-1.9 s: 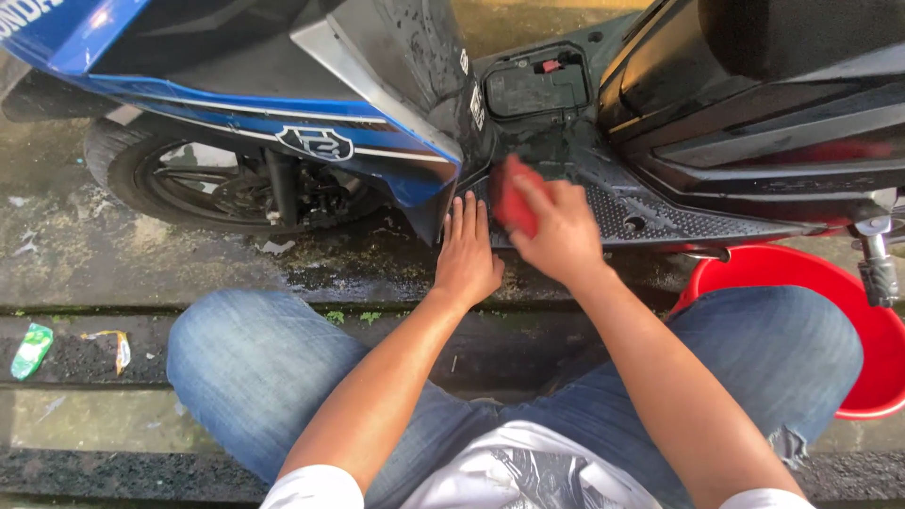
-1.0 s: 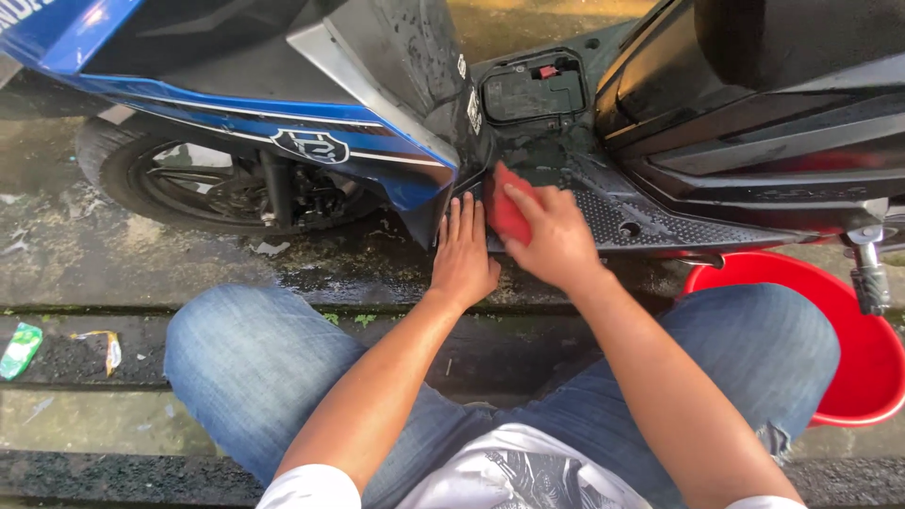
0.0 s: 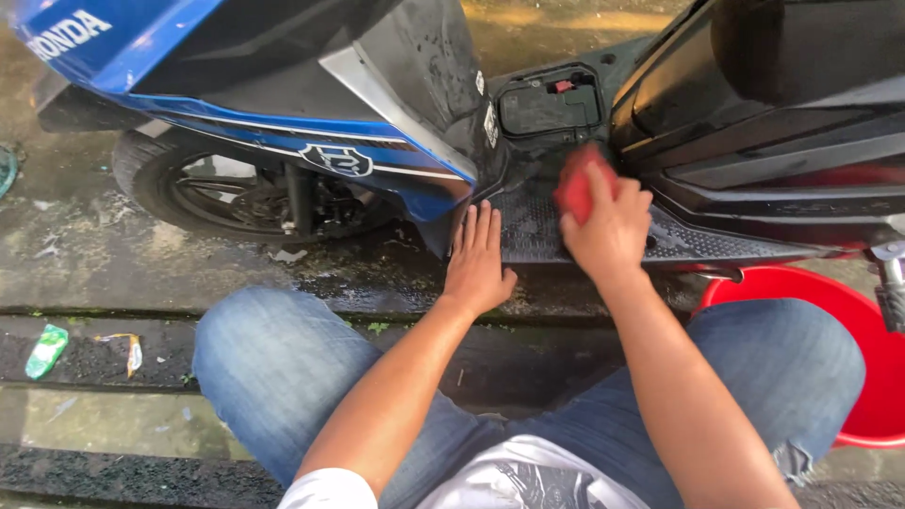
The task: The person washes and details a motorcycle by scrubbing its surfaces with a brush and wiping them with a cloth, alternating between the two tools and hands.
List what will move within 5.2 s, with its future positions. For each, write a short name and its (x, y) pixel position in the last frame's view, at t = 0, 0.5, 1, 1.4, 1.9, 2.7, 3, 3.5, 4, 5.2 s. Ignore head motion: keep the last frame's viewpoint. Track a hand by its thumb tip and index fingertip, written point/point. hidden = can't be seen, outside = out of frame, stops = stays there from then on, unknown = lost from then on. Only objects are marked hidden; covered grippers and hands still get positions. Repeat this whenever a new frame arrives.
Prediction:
red cleaning cloth: (580, 184) (573, 187) (553, 193) (580, 182) (567, 190) (577, 181) (536, 207) (535, 205) (546, 195) (542, 201)
right hand: (570, 220)/(590, 167) (558, 223)/(579, 170) (542, 227)/(557, 173) (564, 223)/(583, 165) (554, 222)/(571, 171) (564, 218)/(585, 167) (531, 248)/(535, 189) (532, 245)/(540, 188) (540, 234)/(550, 178) (533, 241)/(545, 186)

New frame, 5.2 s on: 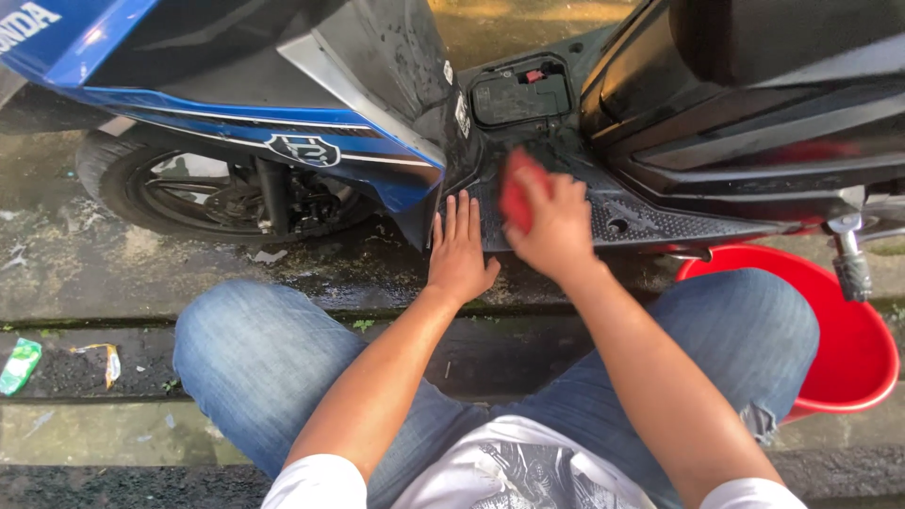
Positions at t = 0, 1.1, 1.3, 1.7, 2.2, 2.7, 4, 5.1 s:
red cleaning cloth: (519, 189) (524, 184) (549, 170) (516, 187) (532, 193) (546, 181) (512, 191) (505, 170)
right hand: (512, 230)/(520, 175) (520, 219)/(529, 168) (531, 210)/(555, 155) (505, 228)/(523, 172) (524, 232)/(538, 177) (538, 218)/(552, 165) (512, 229)/(516, 174) (492, 192)/(526, 134)

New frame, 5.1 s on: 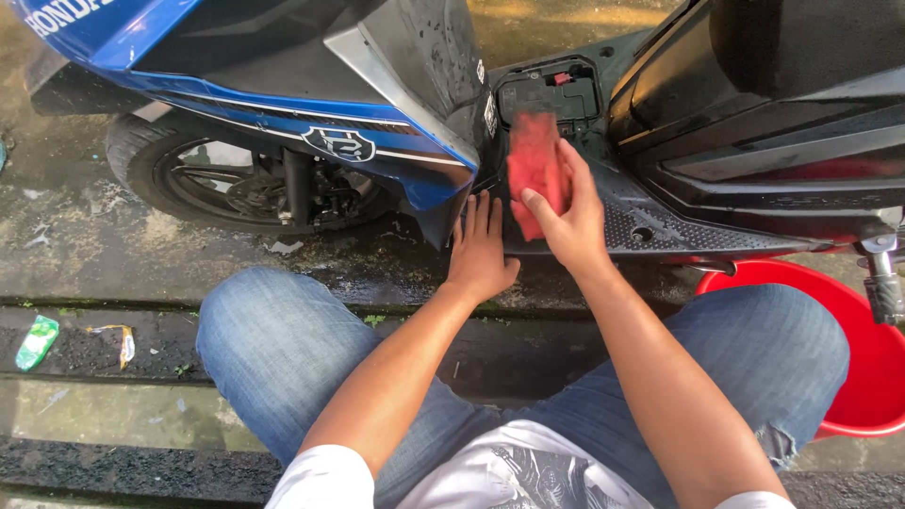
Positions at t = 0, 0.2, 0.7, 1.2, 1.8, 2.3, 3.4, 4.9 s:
red cleaning cloth: (536, 173) (498, 144) (525, 158) (508, 167) (501, 169) (511, 167) (482, 222) (496, 187)
left hand: (508, 257)/(496, 200) (507, 249)/(496, 209) (499, 246)/(498, 205) (498, 237)/(485, 194) (497, 239)/(489, 200) (498, 238)/(501, 209) (466, 231)/(482, 233) (432, 218)/(420, 205)
right hand: (521, 193)/(560, 137) (485, 190)/(541, 118) (516, 191)/(541, 140) (512, 205)/(520, 155) (517, 199)/(493, 162) (515, 191)/(482, 178) (482, 217)/(475, 179) (492, 206)/(505, 166)

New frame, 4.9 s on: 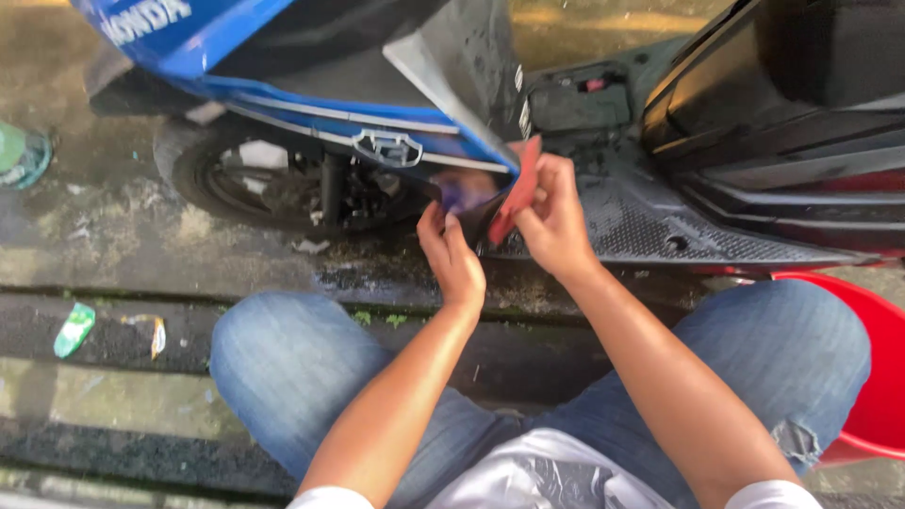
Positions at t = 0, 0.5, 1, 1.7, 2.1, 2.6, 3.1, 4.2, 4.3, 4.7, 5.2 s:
red cleaning cloth: (519, 189) (520, 192) (515, 193) (513, 203) (508, 217) (519, 195) (516, 196) (528, 210) (521, 214) (521, 212) (527, 206)
left hand: (453, 220)/(440, 207) (451, 219)/(449, 202) (459, 221)/(441, 199) (471, 242)/(439, 218) (497, 259)/(453, 231) (507, 273)/(454, 229) (509, 271)/(462, 230) (530, 300)/(504, 243) (531, 302)/(505, 245) (525, 294)/(505, 238) (524, 293)/(505, 234)
right hand: (514, 208)/(528, 167) (518, 211)/(536, 165) (511, 209)/(524, 175) (513, 219)/(531, 182) (509, 223)/(518, 187) (516, 207)/(536, 173) (512, 212)/(530, 183) (491, 231)/(525, 218) (489, 232)/(521, 213) (499, 234)/(527, 219) (498, 222)/(528, 211)

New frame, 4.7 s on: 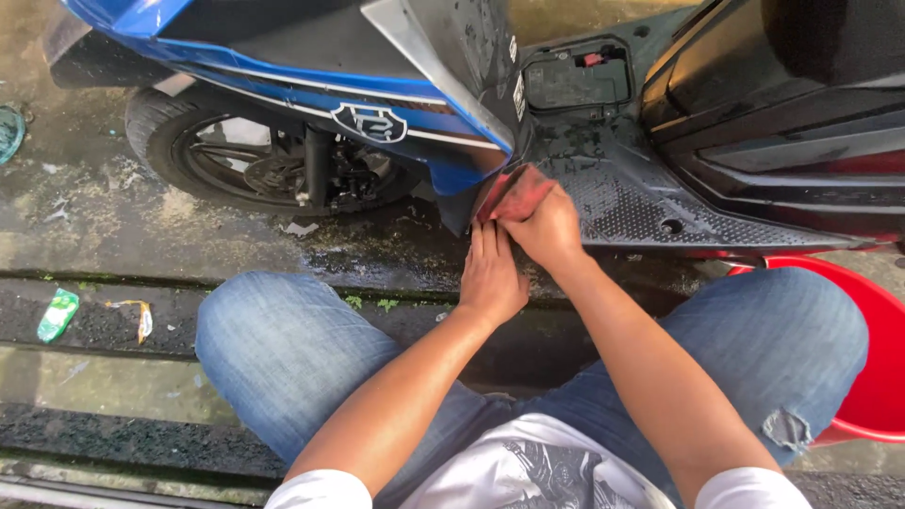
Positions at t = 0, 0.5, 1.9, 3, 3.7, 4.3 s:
red cleaning cloth: (518, 195) (524, 189) (575, 149) (539, 182) (589, 152) (537, 186)
left hand: (520, 280)/(501, 223) (519, 278)/(501, 218) (522, 272)/(514, 213) (504, 259)/(492, 200) (506, 259)/(491, 203) (505, 253)/(493, 196)
right hand: (494, 218)/(523, 203) (493, 206)/(524, 195) (568, 173)/(585, 164) (524, 208)/(541, 199) (579, 184)/(599, 173) (517, 227)/(532, 229)

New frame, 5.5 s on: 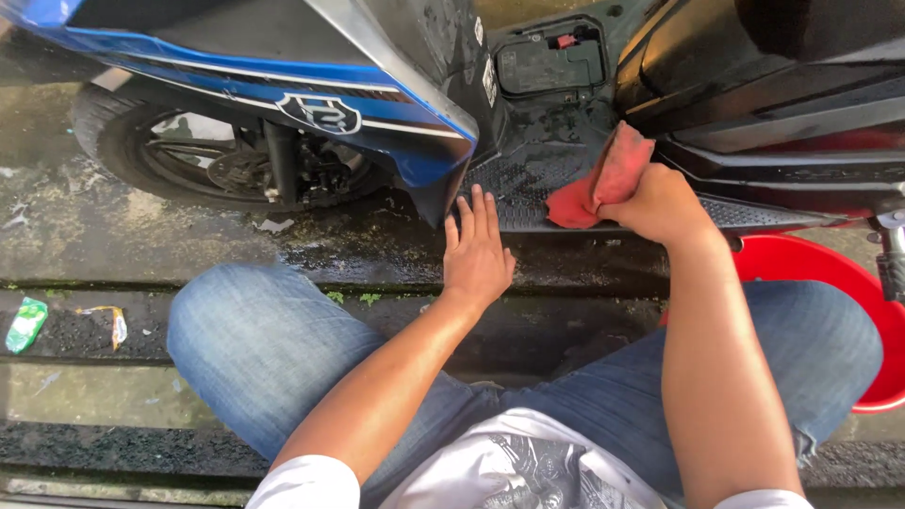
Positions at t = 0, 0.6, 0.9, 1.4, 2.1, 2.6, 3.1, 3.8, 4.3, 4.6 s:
red cleaning cloth: (602, 178) (585, 178) (565, 160) (533, 154) (588, 143) (570, 147) (539, 165) (549, 181) (559, 183) (528, 180)
left hand: (504, 251)/(488, 197) (510, 248)/(492, 192) (507, 249)/(493, 194) (500, 249)/(492, 189) (497, 242)/(495, 177) stops
right hand: (598, 208)/(622, 204) (582, 211)/(595, 194) (544, 200)/(571, 176) (529, 193)/(535, 132) (582, 167)/(612, 123) (563, 181)/(581, 140) (536, 202)/(546, 161) (541, 166)/(561, 171) (564, 154)/(581, 172) (519, 208)/(528, 149)

